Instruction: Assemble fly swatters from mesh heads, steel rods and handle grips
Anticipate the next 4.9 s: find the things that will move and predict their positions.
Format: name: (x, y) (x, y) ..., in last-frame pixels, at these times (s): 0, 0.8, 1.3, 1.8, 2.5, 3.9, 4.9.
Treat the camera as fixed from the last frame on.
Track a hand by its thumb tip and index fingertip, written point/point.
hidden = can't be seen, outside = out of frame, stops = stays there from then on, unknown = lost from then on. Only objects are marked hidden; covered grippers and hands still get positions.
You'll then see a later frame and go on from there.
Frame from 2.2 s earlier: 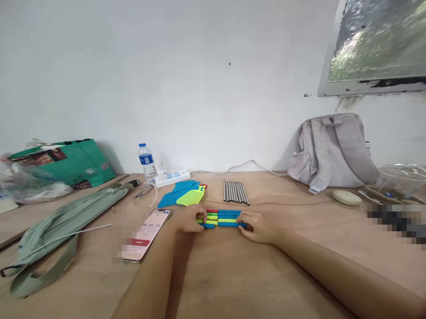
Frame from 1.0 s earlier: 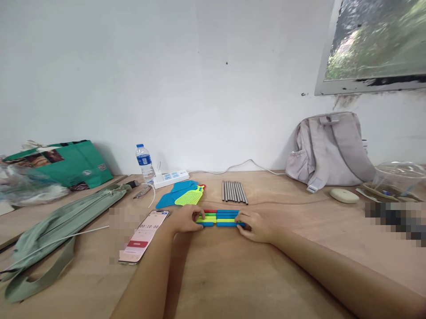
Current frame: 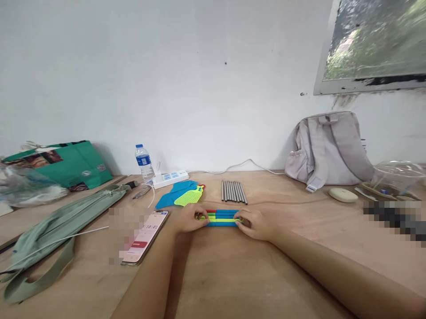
neon yellow mesh swatter head: (188, 198) (188, 198) (188, 198) (188, 198) (193, 197) (211, 198) (213, 209)
telescopic steel rod: (244, 193) (244, 193) (244, 193) (244, 193) (249, 195) (257, 201) (255, 202)
left hand: (208, 220)/(208, 221) (185, 199)/(184, 200) (178, 198)/(178, 199) (183, 198)/(184, 200) (195, 203)/(195, 194) (205, 194)/(199, 186) (210, 196)/(205, 192)
right hand: (239, 223)/(234, 221) (273, 189)/(277, 193) (271, 190)/(275, 193) (262, 195)/(264, 196) (254, 204)/(253, 204) (270, 209)/(266, 203) (273, 209)/(268, 205)

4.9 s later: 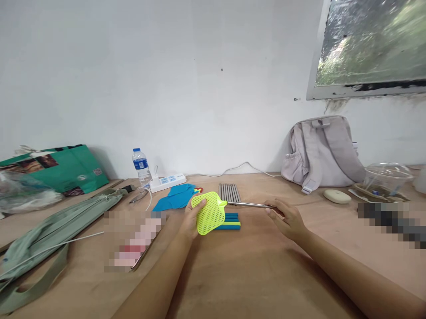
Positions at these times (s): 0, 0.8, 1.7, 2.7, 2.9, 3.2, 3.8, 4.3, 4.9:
neon yellow mesh swatter head: (209, 213) (209, 213) (213, 219) (213, 220) (211, 219) (206, 197) (178, 195) (167, 207) (170, 209)
telescopic steel rod: (252, 205) (252, 205) (254, 213) (252, 218) (249, 217) (242, 206) (225, 213) (209, 203) (211, 204)
left hand: (207, 200)/(202, 196) (207, 200)/(202, 196) (218, 212)/(213, 202) (221, 214)/(217, 208) (217, 213)/(213, 204) (193, 195)/(186, 188) (223, 215)/(224, 211) (212, 204)/(212, 203) (214, 206)/(214, 207)
right hand: (269, 211)/(264, 207) (269, 211)/(264, 208) (270, 215)/(266, 213) (261, 217)/(266, 228) (258, 216)/(262, 227) (254, 208)/(253, 217) (246, 210)/(238, 212) (245, 227)/(237, 223) (243, 224)/(237, 220)

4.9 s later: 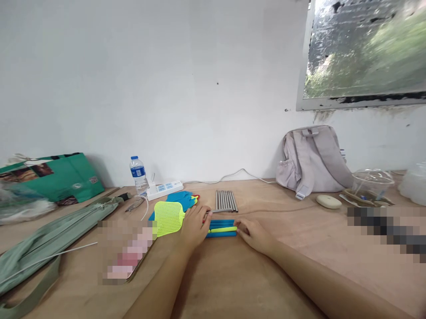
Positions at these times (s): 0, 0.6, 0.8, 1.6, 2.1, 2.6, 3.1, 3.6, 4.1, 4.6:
neon yellow mesh swatter head: (168, 217) (168, 219) (172, 219) (182, 216) (181, 216) (188, 221) (189, 225) (192, 231) (192, 235) (191, 237)
telescopic steel rod: (208, 211) (208, 210) (212, 212) (225, 216) (228, 217) (229, 225) (231, 229) (235, 227) (238, 232) (237, 231)
neon yellow handle grip: (224, 229) (235, 221) (246, 213) (260, 218) (262, 218) (255, 228) (251, 231) (258, 226) (258, 229) (255, 229)
left hand: (210, 213)/(211, 215) (209, 212)/(209, 213) (211, 214)/(213, 214) (220, 220)/(227, 214) (216, 220)/(228, 214) (230, 230)/(232, 222) (231, 232)/(232, 229) (234, 232)/(227, 232) (239, 237)/(231, 240) (236, 234)/(229, 236)
right hand: (240, 231)/(234, 227) (247, 214)/(243, 217) (257, 205)/(254, 212) (254, 221)/(248, 217) (254, 222)/(253, 218) (246, 231)/(245, 230) (244, 235)/(243, 234) (256, 230)/(250, 228) (253, 235)/(264, 245) (251, 234)/(249, 237)

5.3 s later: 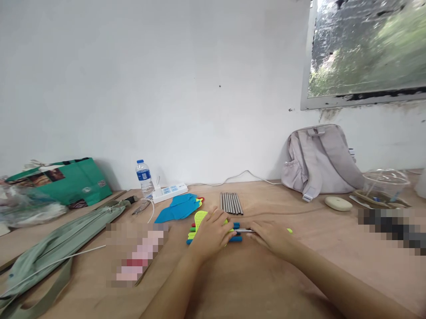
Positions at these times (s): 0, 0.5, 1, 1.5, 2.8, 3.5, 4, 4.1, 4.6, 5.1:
neon yellow mesh swatter head: (202, 219) (187, 211) (184, 214) (162, 211) (102, 222) (90, 222) (111, 208) (130, 202) (127, 214) (140, 214)
telescopic steel rod: (242, 230) (240, 217) (239, 221) (235, 211) (221, 213) (215, 213) (221, 205) (226, 204) (236, 208) (246, 209)
neon yellow handle grip: (280, 230) (288, 216) (294, 214) (299, 211) (307, 207) (312, 207) (316, 207) (319, 207) (340, 205) (344, 204)
left hand: (235, 233)/(233, 229) (215, 220)/(214, 219) (228, 221)/(234, 217) (200, 211)/(207, 209) (212, 214)/(214, 212) (201, 214)/(201, 212) (201, 209)/(202, 202) (194, 206)/(189, 200) (144, 207)/(150, 201) (137, 213)/(126, 207)
right hand: (250, 234)/(247, 231) (259, 222)/(258, 221) (251, 229)/(254, 227) (272, 213)/(277, 217) (279, 208)/(284, 213) (289, 207)/(295, 210) (286, 208)/(293, 212) (289, 207)/(296, 211) (306, 207)/(315, 212) (330, 205)/(344, 207)

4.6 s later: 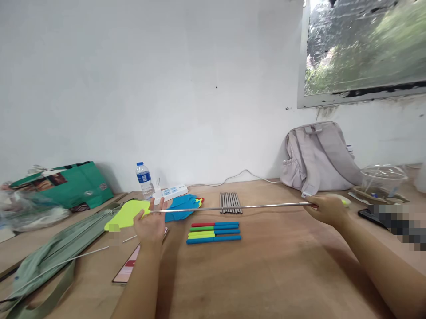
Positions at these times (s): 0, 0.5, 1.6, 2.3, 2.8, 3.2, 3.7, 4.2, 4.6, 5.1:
neon yellow mesh swatter head: (128, 215) (140, 215) (182, 209) (203, 205) (261, 183) (270, 187) (282, 192) stops
telescopic steel rod: (234, 207) (245, 208) (234, 212) (234, 221) (282, 194) (290, 197) (300, 203) stops
neon yellow handle grip: (338, 202) (343, 201) (276, 215) (257, 232) (298, 203) (308, 208) (322, 216) stops
left hand: (145, 208)/(150, 202) (138, 214)/(127, 209) (175, 207)/(166, 204) (199, 205)/(191, 196) (190, 207)/(189, 198) (190, 210)/(191, 207) (179, 214)/(184, 205) (184, 214)/(183, 210) (188, 219)/(193, 210) (192, 218)/(195, 211)
right hand: (305, 205)/(314, 209) (329, 203)/(343, 204) (277, 215)/(281, 222) (256, 235)/(255, 235) (288, 206)/(286, 200) unknown

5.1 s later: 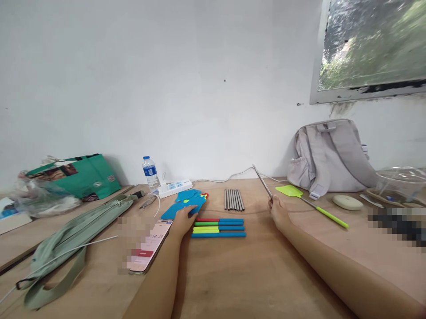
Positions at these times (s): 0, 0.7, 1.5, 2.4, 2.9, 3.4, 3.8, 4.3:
blue mesh swatter head: (187, 206) (197, 209) (214, 213) (219, 220) (222, 223) (221, 225) (217, 223) (222, 199)
telescopic steel rod: (251, 201) (254, 202) (252, 209) (260, 214) (260, 220) (258, 223) (254, 222) (261, 209)

